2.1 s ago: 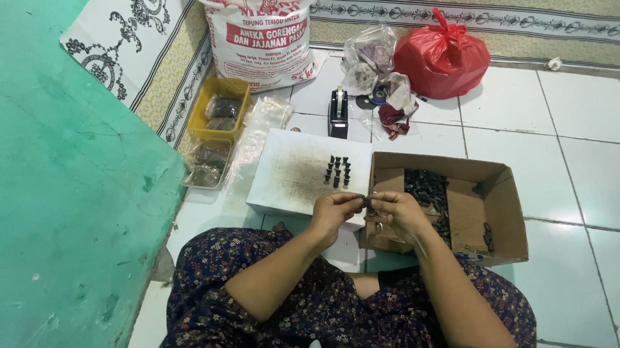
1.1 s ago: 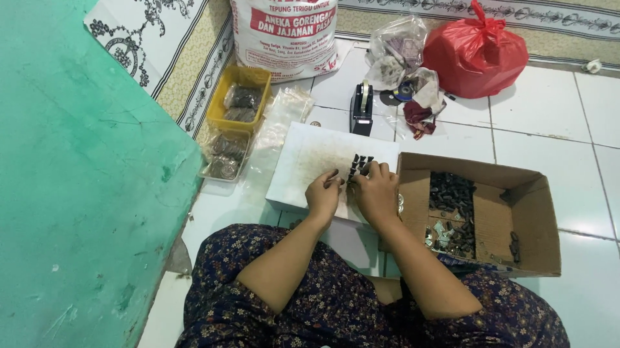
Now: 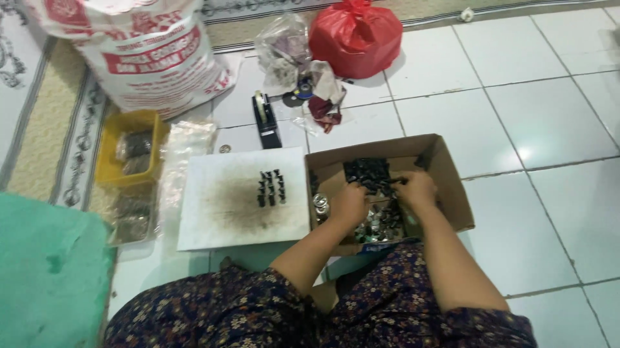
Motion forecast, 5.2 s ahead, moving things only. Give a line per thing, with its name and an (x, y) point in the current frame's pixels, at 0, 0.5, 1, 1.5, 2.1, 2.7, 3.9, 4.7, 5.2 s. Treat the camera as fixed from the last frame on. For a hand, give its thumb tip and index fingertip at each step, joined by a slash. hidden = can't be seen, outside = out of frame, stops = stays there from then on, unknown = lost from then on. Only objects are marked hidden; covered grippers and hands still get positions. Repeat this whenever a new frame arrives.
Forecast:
small black plastic piece: hidden (372, 185) (366, 188) (362, 198) (320, 208) (315, 213) (322, 227) (314, 215) (274, 194)
left hand: (365, 200)/(365, 195) (360, 198)/(361, 189) (365, 192)/(365, 185) (360, 204)/(359, 198) (325, 219)/(320, 207) (311, 219)/(312, 213) (318, 228)/(318, 225) (310, 222)/(308, 215) (271, 199)/(270, 194)
right hand: (395, 187)/(398, 183) (378, 186)/(377, 181) (368, 190)/(368, 189) (364, 196)/(363, 191) (354, 195)/(356, 186) (321, 213)/(319, 209) (323, 234)/(322, 227) (311, 220)/(315, 215) (270, 200)/(272, 195)

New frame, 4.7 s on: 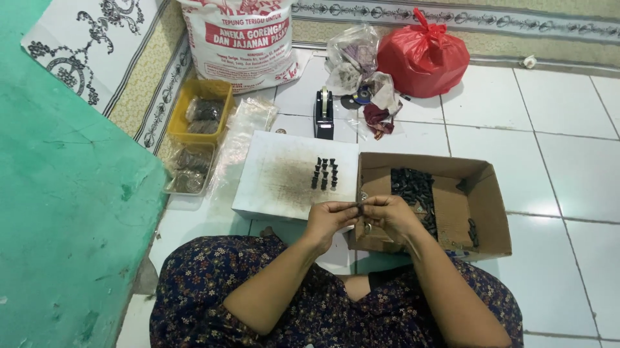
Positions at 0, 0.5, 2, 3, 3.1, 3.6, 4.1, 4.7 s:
small black plastic piece: (359, 207) (326, 180) (312, 166) stops
left hand: (357, 211)/(354, 206) (325, 183)/(323, 179) (360, 166)/(361, 156) (395, 209)/(399, 204) (396, 209)/(400, 204) (398, 214)/(400, 208) (407, 203)/(398, 200) (404, 223)/(400, 217)
right hand: (358, 210)/(361, 206) (323, 184)/(326, 180) (429, 224)/(439, 223) (423, 218)/(420, 210) (421, 216)/(415, 209) (414, 214)/(412, 210) (409, 204)/(411, 199) (418, 201)/(417, 190)

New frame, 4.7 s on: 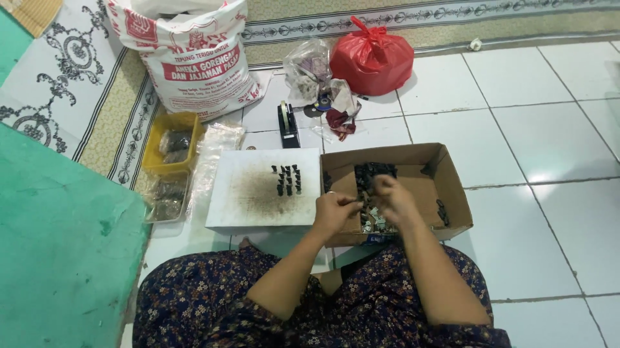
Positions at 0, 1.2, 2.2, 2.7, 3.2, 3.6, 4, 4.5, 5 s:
small black plastic piece: (358, 203) (309, 209) (312, 222) (298, 199) (270, 169) (267, 169) (270, 171) (275, 173) (275, 173)
left hand: (361, 208)/(358, 203) (312, 218)/(309, 211) (315, 226)/(311, 220) (297, 202)/(294, 197) (263, 177)/(258, 168) (261, 180)/(255, 168) (290, 179)/(288, 173) (380, 212)/(381, 206) (375, 211)/(378, 198)
right hand: (375, 185)/(374, 175) (321, 215)/(319, 205) (317, 222)/(319, 217) (306, 203)/(306, 196) (278, 172)/(278, 170) (279, 171)/(277, 170) (354, 166)/(354, 162) (401, 206)/(405, 203) (391, 207)/(392, 206)

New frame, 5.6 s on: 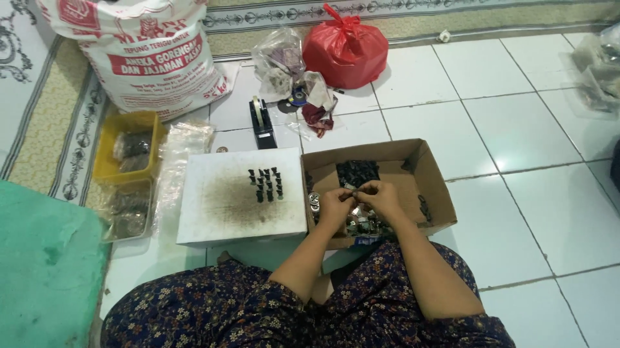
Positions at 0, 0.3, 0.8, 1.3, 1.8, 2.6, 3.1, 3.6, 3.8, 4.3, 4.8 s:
small black plastic piece: (354, 193) (357, 198) (344, 194) (323, 199) (307, 226) (289, 219) (252, 186) (251, 183) (255, 188) stops
left hand: (354, 200)/(353, 194) (357, 206)/(355, 199) (344, 200)/(342, 194) (323, 202)/(321, 199) (305, 231)/(304, 226) (289, 224)/(284, 218) (242, 185)/(240, 180) (251, 188)/(247, 177) (240, 183)/(233, 171) (306, 187)/(307, 178) (362, 212)/(363, 208)
right hand: (356, 196)/(360, 192) (361, 199)/(361, 196) (345, 190)/(347, 185) (330, 197)/(330, 193) (310, 227)/(310, 223) (293, 220)/(293, 215) (260, 186)/(259, 182) (258, 184)/(260, 184) (271, 181)/(271, 177) (396, 192)/(398, 188) (378, 195)/(379, 200)

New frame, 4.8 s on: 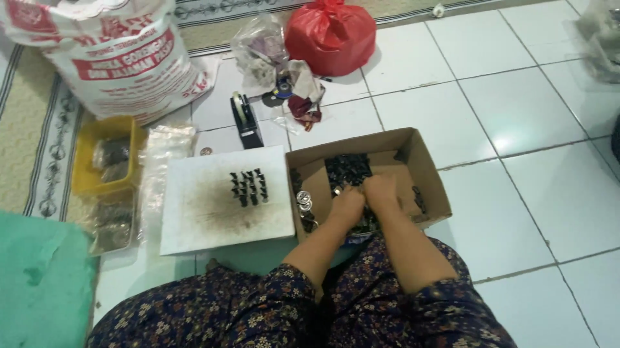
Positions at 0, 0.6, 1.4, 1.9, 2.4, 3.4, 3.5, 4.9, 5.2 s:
small black plastic piece: hidden (355, 192) (349, 192) (308, 209) (300, 215) (308, 219) (308, 220) (229, 199) (232, 199)
left hand: (356, 205)/(358, 201) (353, 200)/(352, 190) (351, 202)/(349, 187) (316, 211)/(311, 204) (300, 217)/(299, 208) (310, 220)/(308, 214) (310, 220)/(309, 215) (232, 198)/(231, 186) (228, 197)/(227, 185)
right hand: (373, 185)/(374, 191) (357, 196)/(357, 194) (350, 189)/(351, 190) (361, 172)/(360, 172) (309, 210)/(313, 198) (321, 220)/(318, 210) (320, 220)/(318, 211) (246, 194)/(246, 191) (249, 193)/(249, 188)

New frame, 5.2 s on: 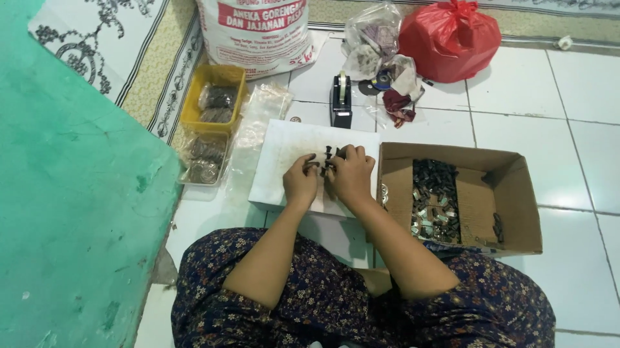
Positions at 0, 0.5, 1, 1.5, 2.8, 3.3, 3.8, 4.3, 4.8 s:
small black plastic piece: hidden hidden hidden hidden (418, 194) (418, 194) (416, 202) (403, 207) (404, 203)
left hand: (313, 168)/(313, 156) (387, 197)/(391, 187) (413, 212)/(414, 208) (419, 208)/(419, 204) (415, 200)/(420, 188) (418, 209)/(415, 193) (415, 208)/(418, 204) (410, 214)/(401, 205) (401, 209)/(398, 204)
right hand: (331, 170)/(332, 166) (469, 180)/(473, 174) (442, 203)/(439, 202) (446, 198)/(445, 199) (424, 195)/(422, 195) (421, 199)/(426, 189) (421, 201)/(422, 200) (423, 199)/(429, 187) (412, 205)/(414, 194)

